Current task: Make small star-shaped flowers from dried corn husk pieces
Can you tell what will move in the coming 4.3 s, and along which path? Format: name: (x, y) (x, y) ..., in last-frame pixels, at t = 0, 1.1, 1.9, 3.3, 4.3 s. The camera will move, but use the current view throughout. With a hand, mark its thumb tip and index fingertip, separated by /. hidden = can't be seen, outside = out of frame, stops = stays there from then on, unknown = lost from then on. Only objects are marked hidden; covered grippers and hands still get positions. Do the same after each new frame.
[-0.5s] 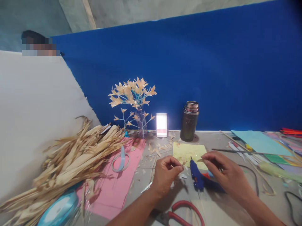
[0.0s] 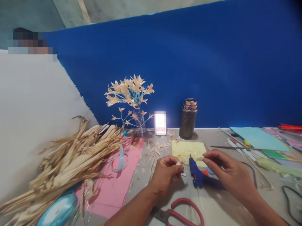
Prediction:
small star-shaped corn husk flower: (179, 164) (189, 167) (188, 167) (187, 167) (188, 171)
left hand: (185, 167)/(178, 167) (192, 173)/(188, 172) (188, 170)/(187, 172) (184, 168)/(186, 170) (189, 174)/(185, 174)
right hand: (205, 159)/(204, 159) (195, 168)/(195, 173) (194, 169)/(192, 171) (192, 170)/(188, 171) (188, 174)/(189, 176)

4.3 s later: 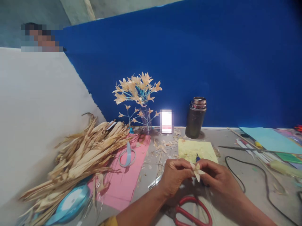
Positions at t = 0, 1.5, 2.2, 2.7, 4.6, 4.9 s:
left hand: (199, 174)/(194, 173) (199, 170)/(191, 171) (196, 171)/(190, 171) (196, 171)/(193, 171) (196, 168)/(194, 164) (198, 171)/(194, 171)
right hand: (197, 173)/(197, 175) (196, 167)/(201, 180) (197, 168)/(200, 180) (196, 168)/(200, 180) (194, 170)/(196, 177) (192, 173)/(194, 180)

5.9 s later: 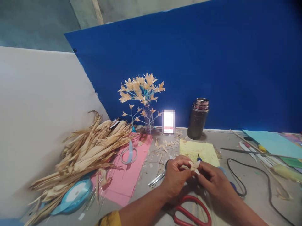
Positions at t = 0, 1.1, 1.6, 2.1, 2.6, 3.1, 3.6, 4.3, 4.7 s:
small star-shaped corn husk flower: (195, 167) (193, 165) (197, 163) (193, 163) (189, 163) (188, 162) (189, 164) (196, 167) (196, 167)
left hand: (201, 172)/(196, 170) (196, 167)/(193, 170) (199, 171)/(198, 169) (199, 171)/(192, 168) (197, 167)/(192, 170) (195, 166)/(188, 167) (199, 168)/(192, 170) (201, 172)/(196, 169) (197, 171)/(196, 173)
right hand: (195, 171)/(200, 181) (193, 170)/(196, 178) (193, 170)/(195, 179) (192, 171)/(194, 179) (192, 173)/(190, 177) (194, 170)/(192, 174) (193, 171)/(191, 171) (194, 173)/(198, 177) (194, 174)/(196, 180)

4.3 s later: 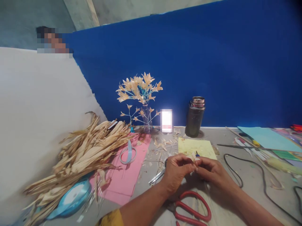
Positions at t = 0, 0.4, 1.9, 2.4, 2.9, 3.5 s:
small star-shaped corn husk flower: (194, 163) (194, 162) hidden hidden (198, 156) (197, 155)
left hand: (199, 167)/(194, 164) (195, 166)/(194, 168) (120, 114)/(118, 111) unknown

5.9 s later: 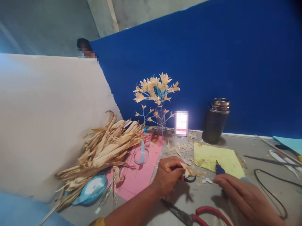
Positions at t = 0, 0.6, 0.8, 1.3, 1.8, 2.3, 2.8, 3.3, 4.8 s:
small star-shaped corn husk flower: (188, 170) (192, 172) (193, 173) (187, 169) (187, 164) (196, 180) (182, 162) (183, 136) hidden
left hand: (184, 170)/(189, 172) (200, 178)/(197, 183) (201, 178)/(196, 185) (194, 173)/(189, 176) (193, 170)/(190, 174) (202, 186)/(203, 189) (188, 167)/(184, 175) (189, 139)/(184, 140) (175, 135)/(172, 132)

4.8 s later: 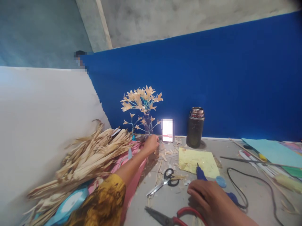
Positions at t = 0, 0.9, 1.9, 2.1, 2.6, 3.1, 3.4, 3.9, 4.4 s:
small star-shaped corn husk flower: hidden hidden hidden hidden (214, 137) (198, 140) (207, 149) (237, 117) (213, 143)
left hand: (162, 141)/(160, 139) (159, 149)/(161, 148) (161, 144)/(158, 145) (166, 143)/(162, 145) (218, 142)/(214, 141) (198, 144)/(197, 146) (214, 156)/(210, 159) (166, 175)/(161, 175) (146, 187)/(144, 201)
right hand: (187, 188)/(193, 201) (187, 191)/(196, 206) (188, 192)/(195, 206) (187, 191)/(196, 206) (191, 188)/(195, 198) (192, 181)/(196, 193) (209, 158)/(209, 162) (238, 126)/(237, 128) (221, 137)/(219, 142)

